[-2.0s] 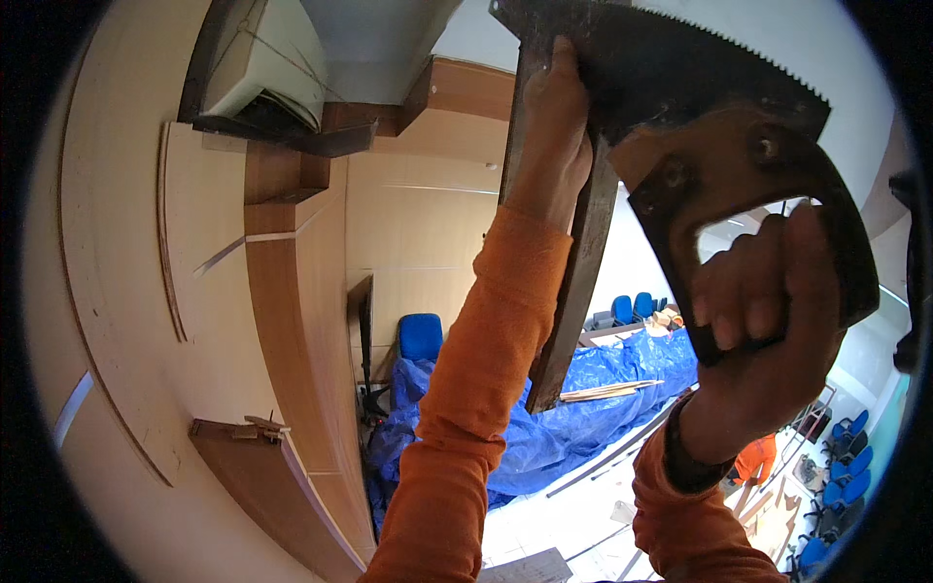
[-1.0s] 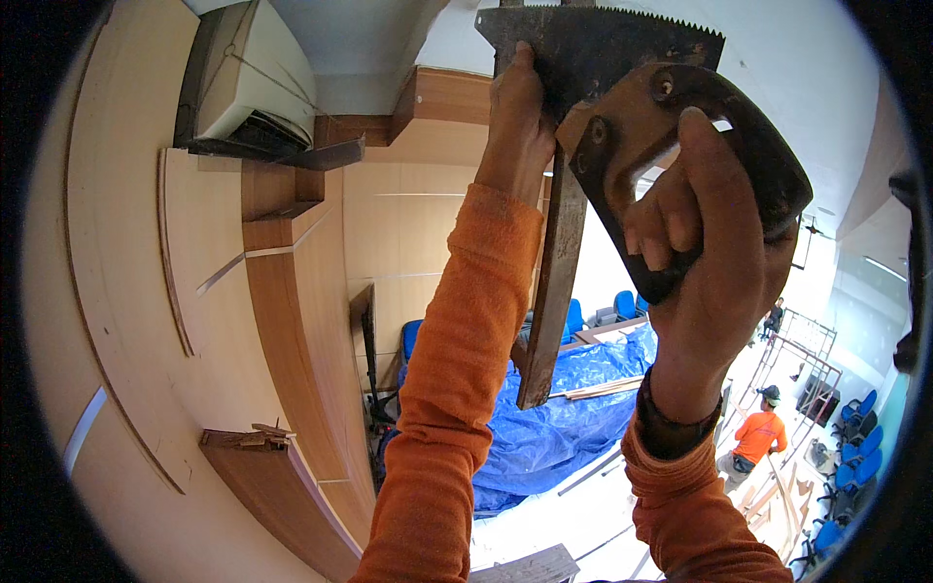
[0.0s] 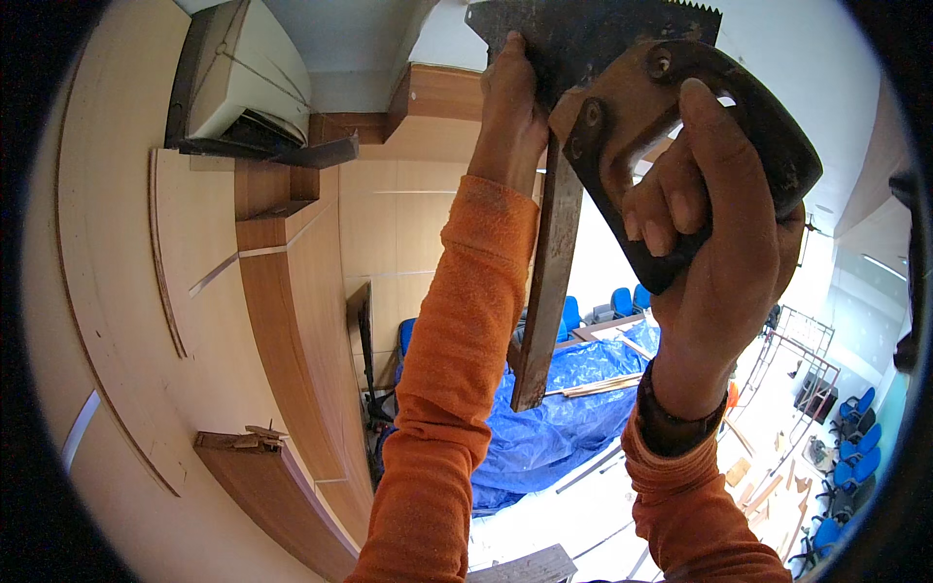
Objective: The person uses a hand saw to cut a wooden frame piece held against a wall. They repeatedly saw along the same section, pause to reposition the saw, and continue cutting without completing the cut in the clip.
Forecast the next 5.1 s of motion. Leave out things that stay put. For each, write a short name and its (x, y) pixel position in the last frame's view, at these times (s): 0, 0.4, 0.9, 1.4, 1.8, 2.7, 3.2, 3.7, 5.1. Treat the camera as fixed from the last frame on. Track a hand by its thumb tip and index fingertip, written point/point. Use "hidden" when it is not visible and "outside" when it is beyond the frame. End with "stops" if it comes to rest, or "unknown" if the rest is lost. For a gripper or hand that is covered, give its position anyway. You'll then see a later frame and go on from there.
hand saw with wooden handle: (634, 55) (632, 55) (627, 39) (624, 16) (634, 33) (622, 69) (623, 28) (691, 42) (629, 68)
left hand: (509, 33)/(539, 37) (512, 29)/(536, 41) (509, 27)/(532, 36) (517, 16)/(539, 29) (523, 13)/(556, 22) (514, 45)/(548, 51) (518, 28)/(546, 28) (543, 14)/(560, 31) (516, 37)/(546, 37)
right hand: (713, 126)/(681, 105) (705, 115)/(672, 107) (721, 114)/(683, 77) (741, 69)/(691, 42) (772, 146)/(726, 91) (734, 151)/(695, 172) (760, 101)/(699, 46) (839, 158)/(799, 109) (749, 145)/(698, 154)

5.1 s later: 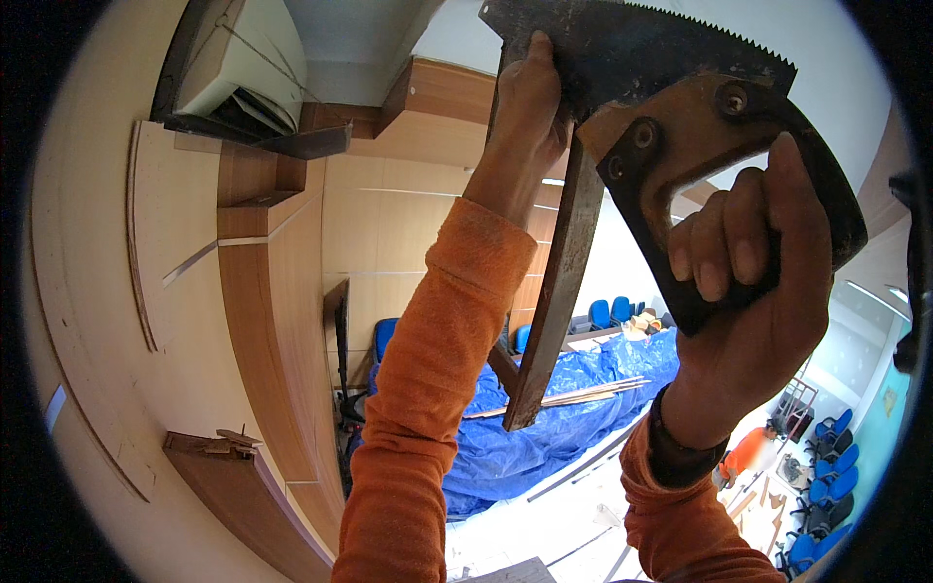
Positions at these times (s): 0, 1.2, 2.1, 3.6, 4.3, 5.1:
hand saw with wooden handle: (663, 80) (680, 27) (657, 92) (690, 127) (649, 95) (654, 90)
left hand: (537, 36)/(566, 40) (566, 22)/(579, 32) (539, 39)/(568, 51) (573, 35)/(603, 53) (529, 42)/(566, 50) (531, 39)/(561, 50)
right hand: (796, 177)/(751, 179) (830, 117)/(802, 144) (776, 200)/(747, 252) (833, 329)/(802, 281) (750, 207)/(728, 253) (763, 196)/(732, 242)

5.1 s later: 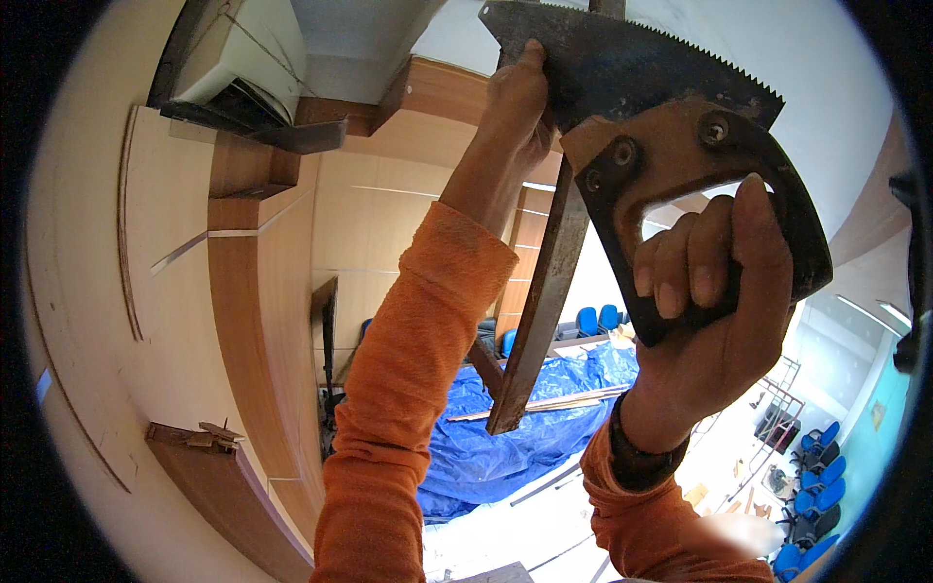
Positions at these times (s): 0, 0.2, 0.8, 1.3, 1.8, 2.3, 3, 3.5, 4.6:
hand saw with wooden handle: (652, 96) (654, 95) (668, 39) (677, 107) (706, 84) (682, 73) (658, 67) (669, 64) (637, 145)
left hand: (530, 42)/(560, 54) (527, 41)/(558, 52) (545, 13)/(570, 24) (547, 31)/(578, 51) (557, 29)/(579, 55) (550, 35)/(579, 53) (534, 34)/(567, 43) (540, 31)/(570, 42) (506, 85)/(534, 109)
right hand: (758, 205)/(725, 250) (766, 206)/(731, 260) (839, 97)/(829, 128) (770, 316)/(784, 255) (839, 265)/(809, 254) (820, 185)/(786, 246) (800, 182)/(757, 139) (815, 166)/(777, 116) (775, 306)/(741, 360)

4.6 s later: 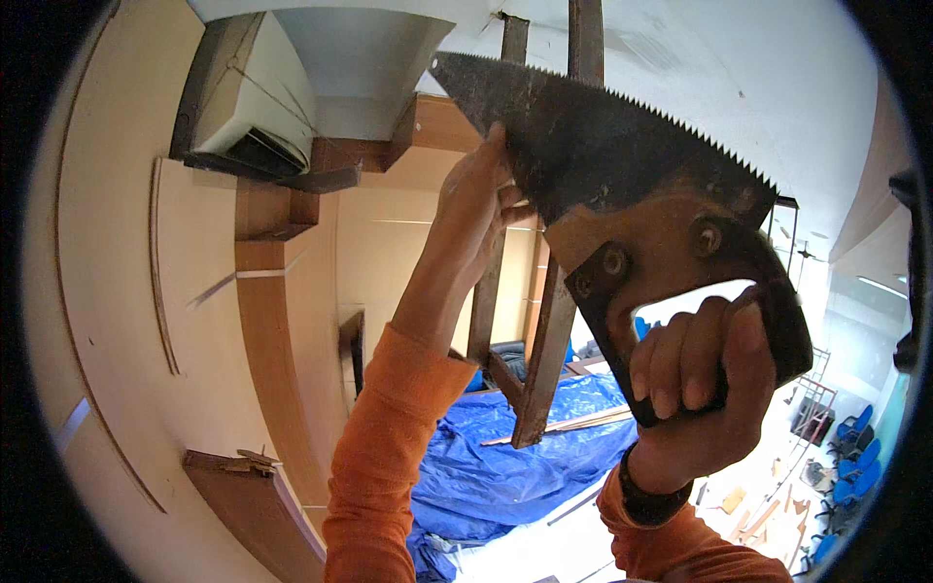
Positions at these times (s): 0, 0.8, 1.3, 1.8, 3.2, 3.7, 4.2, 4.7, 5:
hand saw with wooden handle: (620, 172) (570, 171) (575, 149) (480, 118) (397, 449) (569, 289) (654, 215) (620, 186) (631, 177)
left hand: (501, 126)/(531, 143) (501, 113)/(513, 134) (500, 98)/(512, 116) (436, 138)/(481, 136) (569, 343)/(576, 339) (533, 172)/(504, 169) (560, 197)/(527, 169) (709, 153)/(631, 94) (674, 109)/(642, 87)
right hand: (757, 307)/(725, 360) (572, 319)/(585, 307) (596, 284)/(600, 279) (457, 316)/(499, 258) (598, 516)/(552, 518) (665, 467)/(632, 445) (674, 378)/(664, 348) (613, 346)/(621, 319) (582, 314)/(608, 283)

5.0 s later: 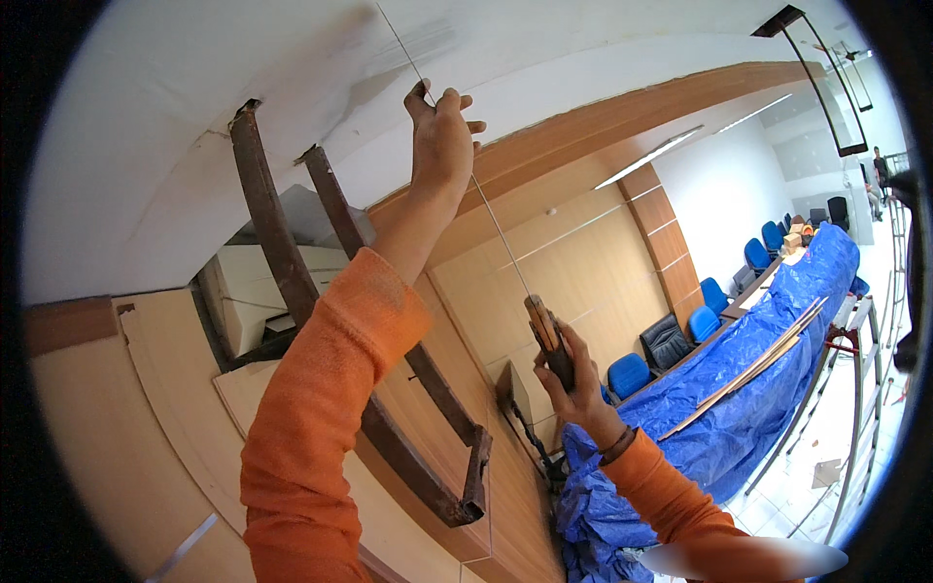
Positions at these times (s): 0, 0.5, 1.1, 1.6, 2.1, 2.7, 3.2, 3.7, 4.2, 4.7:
hand saw with wooden handle: (484, 201) (460, 173) (468, 175) (472, 172) (483, 168) (504, 156) (505, 155) (508, 156) (502, 152) (546, 284)
left hand: (457, 88)/(436, 89) (431, 79)/(413, 71) (444, 83)/(409, 58) (447, 81)/(414, 57) (461, 74)/(425, 50) (480, 64)/(444, 41) (475, 57)/(451, 48) (470, 44)/(474, 55) (457, 37)/(451, 40) (519, 222)/(511, 219)
right hand: (542, 366)/(560, 317) (491, 277)/(506, 258) (501, 281)/(514, 259) (504, 275)/(517, 254) (511, 269)/(524, 248) (531, 260)/(544, 239) (532, 258)/(545, 238) (528, 251)/(539, 231) (522, 233)/(530, 214) (576, 359)/(586, 345)

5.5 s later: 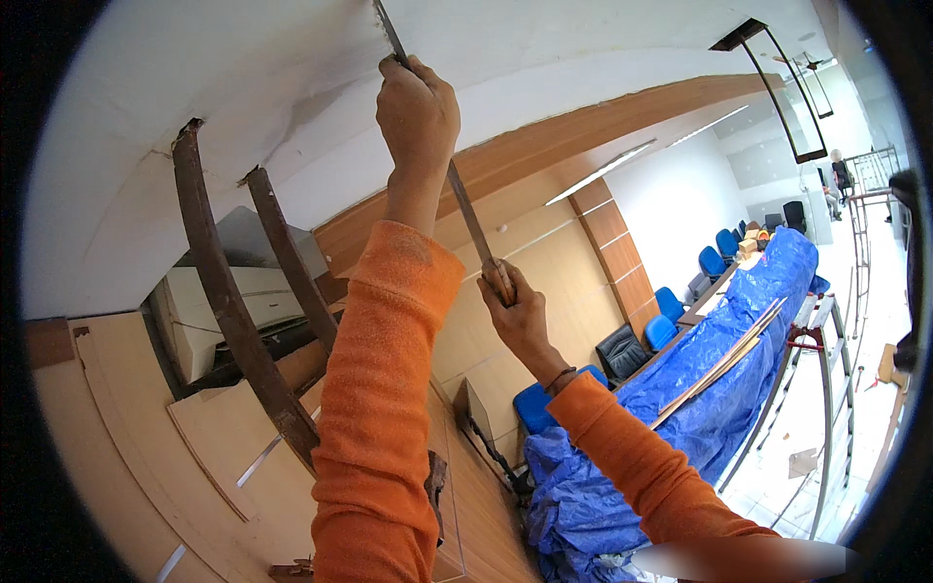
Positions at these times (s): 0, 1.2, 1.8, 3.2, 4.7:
hand saw with wooden handle: (455, 178) (532, 328) (525, 229) (459, 174) (461, 202)
left hand: (416, 60)/(411, 69) (524, 263)/(516, 262) (495, 122)/(492, 140) (417, 56)/(418, 77) (388, 49)/(369, 49)
right hand: (484, 284)/(497, 264) (537, 392)/(544, 383) (557, 332)/(561, 312) (498, 278)/(505, 261) (483, 269)/(494, 248)

